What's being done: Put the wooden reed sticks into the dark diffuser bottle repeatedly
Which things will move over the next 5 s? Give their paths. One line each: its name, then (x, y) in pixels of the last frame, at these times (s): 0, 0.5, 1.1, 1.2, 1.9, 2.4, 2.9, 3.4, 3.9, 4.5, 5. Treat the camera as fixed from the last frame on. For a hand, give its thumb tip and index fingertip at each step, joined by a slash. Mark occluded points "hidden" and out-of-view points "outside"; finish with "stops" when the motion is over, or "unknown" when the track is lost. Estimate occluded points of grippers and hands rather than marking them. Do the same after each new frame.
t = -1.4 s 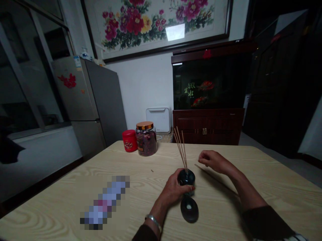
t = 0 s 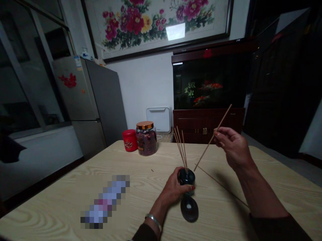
dark glass diffuser bottle: (187, 179) (187, 180) (187, 180) (186, 180) (187, 180) (187, 180) (187, 180) (186, 180) (185, 175) (185, 160) (185, 160)
wooden reed stick: (213, 137) (194, 142) hidden hidden hidden hidden hidden hidden hidden hidden hidden
wooden reed stick: (221, 185) (221, 185) (221, 185) (221, 185) (209, 166) (208, 135) (188, 145) hidden hidden hidden hidden
bunch of wooden reed sticks: (181, 147) (181, 147) (181, 147) (181, 147) (181, 147) (181, 147) (181, 147) (181, 147) (180, 144) (183, 134) (183, 134)
left hand: (195, 189)/(188, 171) (194, 189)/(188, 172) (194, 189)/(188, 173) (194, 188)/(188, 173) (194, 189)/(189, 172) (194, 189)/(189, 172) (193, 189)/(188, 172) (193, 188)/(188, 172) (186, 188)/(175, 161) (181, 176)/(180, 168) (178, 169)/(176, 148)
right hand: (213, 133)/(215, 131) (193, 142)/(193, 141) (201, 154)/(201, 156) (208, 162)/(208, 164) (213, 169)/(213, 169) (206, 135)/(206, 138) (189, 148)/(190, 149) (190, 167)/(191, 166) (188, 179)/(183, 168) (191, 166)/(191, 166) (207, 155)/(203, 139)

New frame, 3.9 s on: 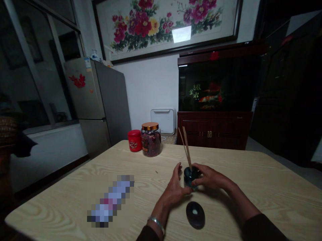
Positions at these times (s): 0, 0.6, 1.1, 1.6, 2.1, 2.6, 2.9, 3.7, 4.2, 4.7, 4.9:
dark glass diffuser bottle: (191, 178) (191, 163) (191, 163) (191, 163) (191, 163) (191, 163) (190, 167) (188, 180) stops
round dark bottle lid: (195, 215) (195, 215) (195, 215) (195, 215) (195, 215) (195, 215) (195, 215) (195, 215) (195, 213) (194, 156) (188, 162)
bunch of wooden reed sticks: (187, 147) (189, 137) (189, 137) (189, 137) (189, 137) (189, 137) (190, 140) (212, 158) (226, 198) stops
left hand: (192, 192)/(181, 164) (187, 179)/(185, 171) (186, 172)/(183, 151) (171, 146)/(160, 110) (174, 160)/(167, 131) (181, 173)/(180, 170) (186, 182)/(181, 165) (196, 192)/(189, 172) stops
right hand: (194, 183)/(189, 172) (197, 170)/(196, 169) (216, 159)/(211, 142) (300, 132)/(263, 87) (255, 158)/(234, 129) (190, 161)/(194, 151) (187, 166)/(190, 158) (217, 163)/(220, 167) (200, 218)/(190, 196) (190, 159)/(193, 150) (186, 163)/(192, 159)

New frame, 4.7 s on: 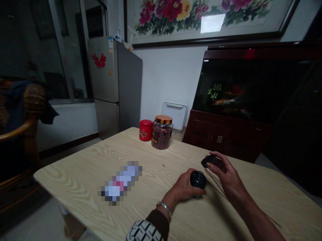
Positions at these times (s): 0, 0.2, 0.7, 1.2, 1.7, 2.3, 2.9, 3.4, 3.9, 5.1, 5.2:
dark glass diffuser bottle: (198, 181) (199, 181) (198, 181) (198, 182) (198, 182) (199, 182) (198, 182) (198, 181) (206, 197) (226, 210) (226, 210)
round dark bottle lid: (211, 161) (202, 165) (202, 169) (202, 169) (202, 170) (203, 170) (202, 171) (202, 172) (210, 182) (227, 190) (227, 190)
left hand: (207, 196)/(199, 175) (207, 196)/(200, 175) (207, 196)/(200, 175) (206, 196)/(200, 174) (205, 196)/(199, 175) (206, 196)/(199, 174) (206, 195)/(200, 174) (206, 196)/(201, 175) (215, 219)/(207, 183) (199, 151)/(200, 179) (198, 154)/(199, 180)
right hand: (210, 164)/(212, 155) (203, 166)/(208, 164) (201, 173)/(199, 163) (202, 168)/(197, 157) (200, 172)/(197, 161) (202, 161)/(202, 148) (204, 177)/(198, 162) (201, 178)/(199, 165) (212, 193)/(211, 172) (281, 161)/(277, 194) (276, 165)/(272, 196)

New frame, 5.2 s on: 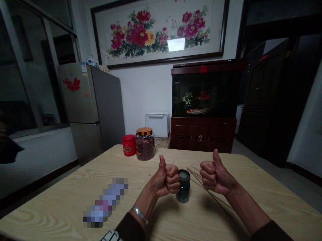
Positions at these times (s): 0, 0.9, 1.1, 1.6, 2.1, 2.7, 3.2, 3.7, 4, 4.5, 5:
dark glass diffuser bottle: (183, 191) (182, 187) (182, 187) (182, 186) (182, 185) (182, 186) (178, 182) stops
round dark bottle lid: (184, 176) (180, 174) (179, 173) (180, 174) (181, 173) (183, 160) (189, 196) stops
wooden reed stick: hidden hidden hidden hidden hidden hidden hidden hidden (200, 184) (198, 142) (185, 147)
left hand: (162, 155)/(167, 176) (187, 197)/(182, 175) (188, 197)/(185, 180) (189, 196)/(184, 179) (189, 196)/(184, 179) (188, 195)/(182, 180) (184, 189)/(179, 176) stops
right hand: (213, 150)/(213, 172) (179, 178)/(181, 170) (177, 178)/(181, 174) (180, 180)/(178, 167) (182, 181)/(177, 169) (184, 168)/(181, 157) (188, 200)/(193, 192) (204, 184)/(205, 186) (204, 184)/(205, 188) (195, 144)/(197, 145) (183, 151)/(185, 152)

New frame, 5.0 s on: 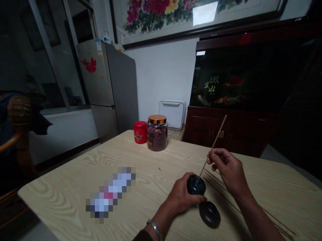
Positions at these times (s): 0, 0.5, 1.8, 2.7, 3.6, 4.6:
round dark bottle lid: (210, 214) (210, 214) (210, 214) (208, 216) (203, 220) (203, 220)
wooden reed stick: (213, 147) (199, 153) (199, 153) hidden hidden hidden
wooden reed stick: hidden hidden (234, 147) (199, 154) hidden hidden
wooden reed stick: hidden hidden hidden hidden (226, 184) (223, 148)
right hand: (210, 152)/(211, 154) (208, 166)/(209, 170) (237, 146)/(236, 147) (211, 199)/(214, 207) (235, 193)/(231, 191) (221, 153)/(221, 154)

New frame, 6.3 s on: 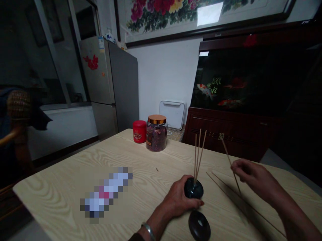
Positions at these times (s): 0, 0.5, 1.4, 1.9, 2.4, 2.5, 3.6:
wooden reed stick: (231, 165) (232, 149) hidden hidden hidden hidden hidden
wooden reed stick: (230, 189) (230, 189) (230, 189) (235, 194) (237, 153) (233, 152) (199, 158)
right hand: (233, 163)/(234, 165) (228, 153)/(229, 153) (223, 175)/(225, 179) (241, 196)/(241, 197) (238, 154)/(239, 154) (234, 152)/(234, 152) (200, 170)/(201, 171)

